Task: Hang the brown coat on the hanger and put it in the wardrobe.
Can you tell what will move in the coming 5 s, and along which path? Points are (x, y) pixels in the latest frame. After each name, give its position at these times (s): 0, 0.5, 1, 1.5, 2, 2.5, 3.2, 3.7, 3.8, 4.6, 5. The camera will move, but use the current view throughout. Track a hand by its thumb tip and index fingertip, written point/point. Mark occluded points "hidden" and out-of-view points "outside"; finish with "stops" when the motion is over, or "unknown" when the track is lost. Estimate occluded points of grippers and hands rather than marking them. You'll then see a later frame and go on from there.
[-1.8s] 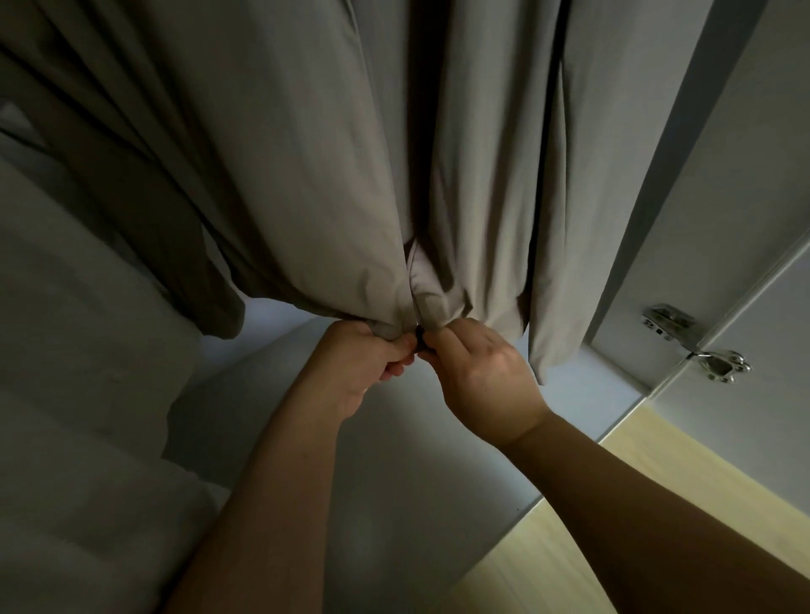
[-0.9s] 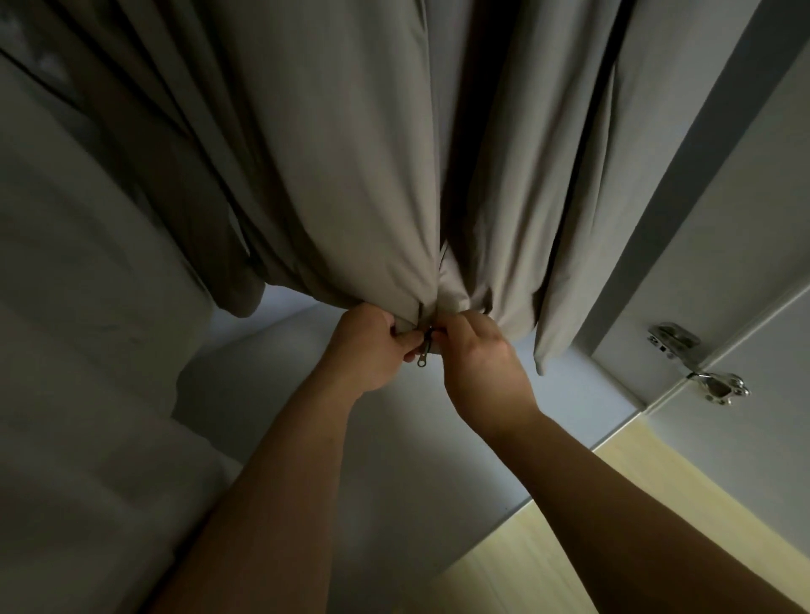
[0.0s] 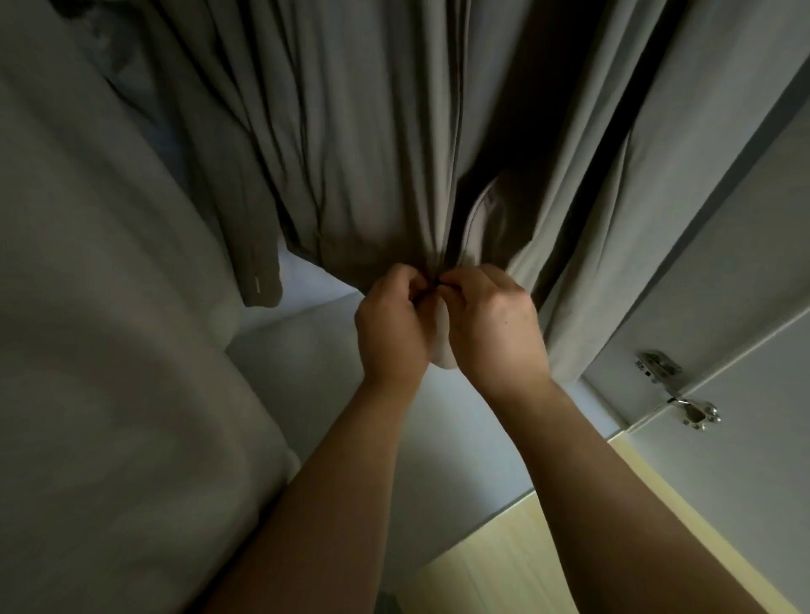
brown zip-up coat: (430, 146) (442, 16) outside outside outside outside outside outside outside outside outside
left hand: (430, 294)/(427, 296) (464, 208)/(453, 231) (480, 118)/(470, 172) outside outside outside unknown
right hand: (446, 283)/(444, 286) (490, 161)/(481, 170) outside outside unknown

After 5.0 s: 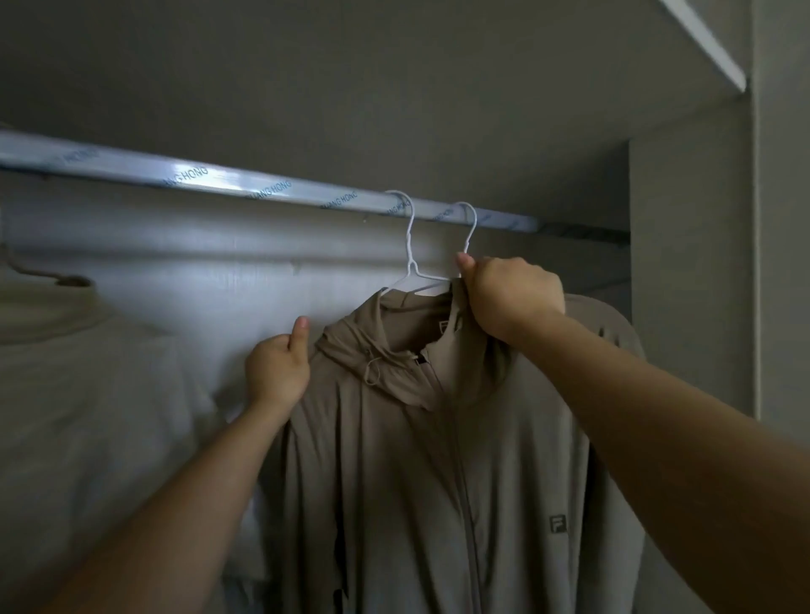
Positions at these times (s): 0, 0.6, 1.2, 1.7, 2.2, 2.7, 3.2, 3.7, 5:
brown zip-up coat: (449, 487) (439, 491) (404, 493) (414, 511) (423, 516) (410, 502) (402, 506) (409, 519) (306, 471)
white wire hanger: (413, 272) (409, 273) (399, 279) (397, 278) (402, 276) (397, 276) (394, 279) (394, 278) (215, 265)
white wire hanger: (468, 244) (468, 244) (468, 244) (468, 244) (468, 244) (468, 244) (468, 244) (468, 244) (473, 309)
left hand: (298, 316)/(293, 367) (335, 294)/(322, 322) (316, 321)/(326, 306) (245, 352)/(250, 381) (303, 329)/(307, 349) (310, 300)/(301, 341) (282, 307)/(289, 333) (343, 274)/(348, 282) (364, 232)/(355, 228)
right hand: (477, 259)/(465, 241) (505, 253)/(515, 282) (514, 294)/(530, 338) (525, 308)/(556, 354) (523, 303)/(560, 347) (531, 303)/(564, 340) (501, 315)/(523, 334) (494, 316)/(514, 336) (483, 285)/(483, 307)

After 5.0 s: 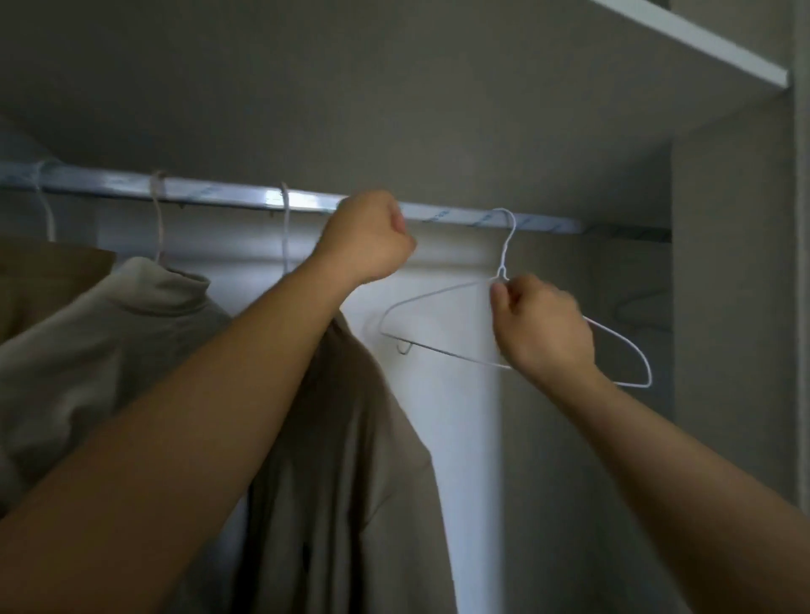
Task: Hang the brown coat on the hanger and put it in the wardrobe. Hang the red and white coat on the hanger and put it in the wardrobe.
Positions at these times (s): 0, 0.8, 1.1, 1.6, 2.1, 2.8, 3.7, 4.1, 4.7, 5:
white wire hanger: (500, 304) (529, 263) (600, 308) outside hidden hidden hidden hidden hidden hidden
left hand: (402, 238)/(395, 235) (524, 239)/(534, 238) (588, 259)/(613, 267) outside unknown
right hand: (500, 280)/(505, 301) (600, 300)/(591, 304) (753, 332)/(746, 363) unknown

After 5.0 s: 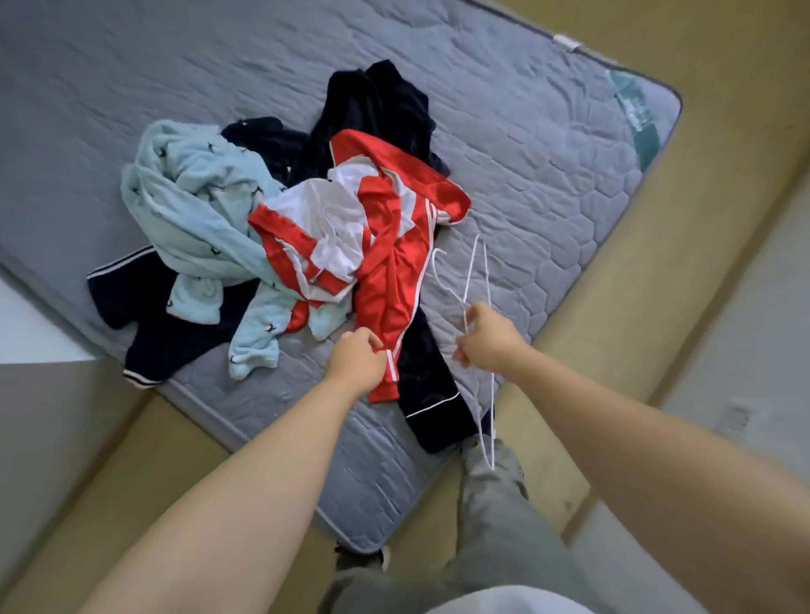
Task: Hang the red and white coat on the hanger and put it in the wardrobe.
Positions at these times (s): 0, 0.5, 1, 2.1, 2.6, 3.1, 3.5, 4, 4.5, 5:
white wire hanger: (478, 332) (458, 333) (451, 338) (213, 511) outside outside outside outside outside outside
red and white coat: (361, 241) (361, 241) (364, 236) (127, 455) (4, 522) (96, 555) (83, 583) outside (177, 594) (160, 582)
left hand: (381, 353)/(381, 351) (411, 342)/(416, 324) (389, 309)/(392, 297) unknown
right hand: (462, 345)/(464, 329) (459, 350)/(462, 348) (447, 355)/(447, 353) (127, 587)/(196, 500) outside outside outside outside outside outside

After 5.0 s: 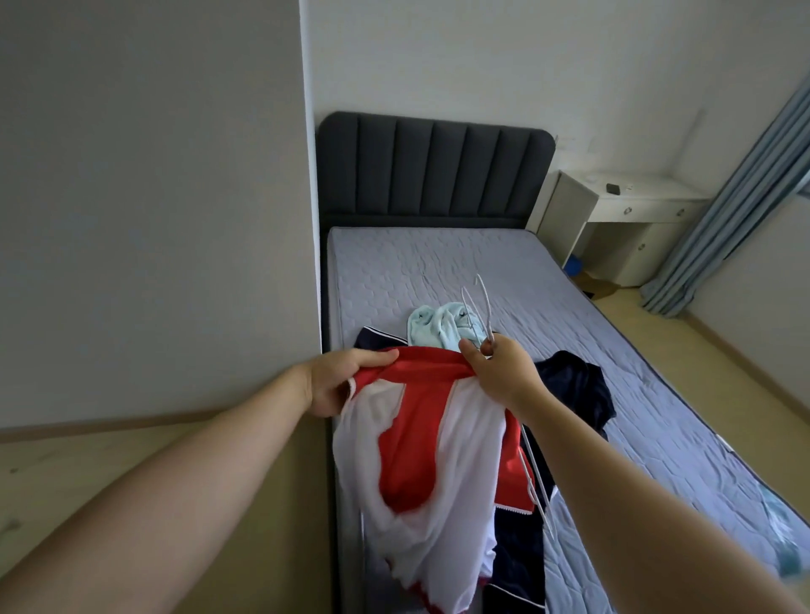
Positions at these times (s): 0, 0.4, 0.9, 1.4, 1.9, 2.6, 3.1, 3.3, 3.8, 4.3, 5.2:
white wire hanger: (504, 399) (479, 402) (401, 413) (386, 406) (377, 384) (378, 350) (358, 327) (336, 317) (287, 284) (213, 301) (73, 340)
red and white coat: (428, 456) (391, 463) (320, 466) (305, 437) (317, 419) (339, 407) (308, 387) (316, 386) (301, 376) (235, 394) (189, 439)
left hand: (402, 370)/(410, 386) (363, 374)/(372, 375) (278, 345)/(278, 335) (267, 306)/(273, 295) (373, 352)/(385, 353) (371, 321)/(350, 328) (385, 302)/(334, 302) (353, 289)/(306, 291) (307, 269)/(253, 268) (239, 277)/(187, 298) (105, 303)/(79, 358)
right hand: (462, 340)/(485, 359) (454, 339)/(468, 378) (403, 376)/(412, 412) (389, 372)/(403, 409) (387, 355)/(386, 370) (388, 326)/(380, 339) (379, 375)/(385, 374) (383, 347)/(394, 371) (363, 317)/(393, 308) (369, 314)/(379, 328) (199, 358)/(219, 351)

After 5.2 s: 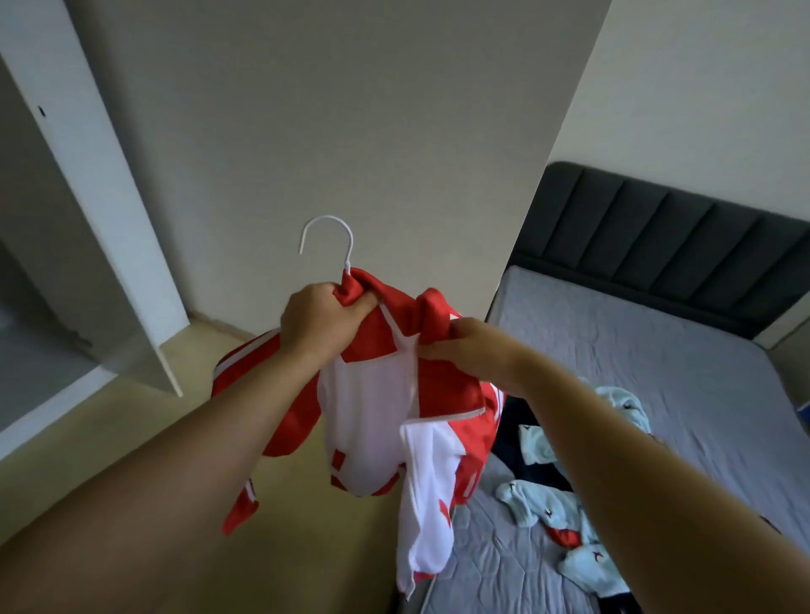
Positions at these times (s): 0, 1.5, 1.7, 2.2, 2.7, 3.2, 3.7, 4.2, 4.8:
white wire hanger: (351, 304) outside outside outside outside outside outside outside outside
red and white coat: (386, 405) outside outside outside outside outside outside outside outside
left hand: (377, 286)/(347, 316) outside outside outside outside outside outside outside outside
right hand: (417, 349)/(427, 350) outside outside outside outside outside outside outside outside

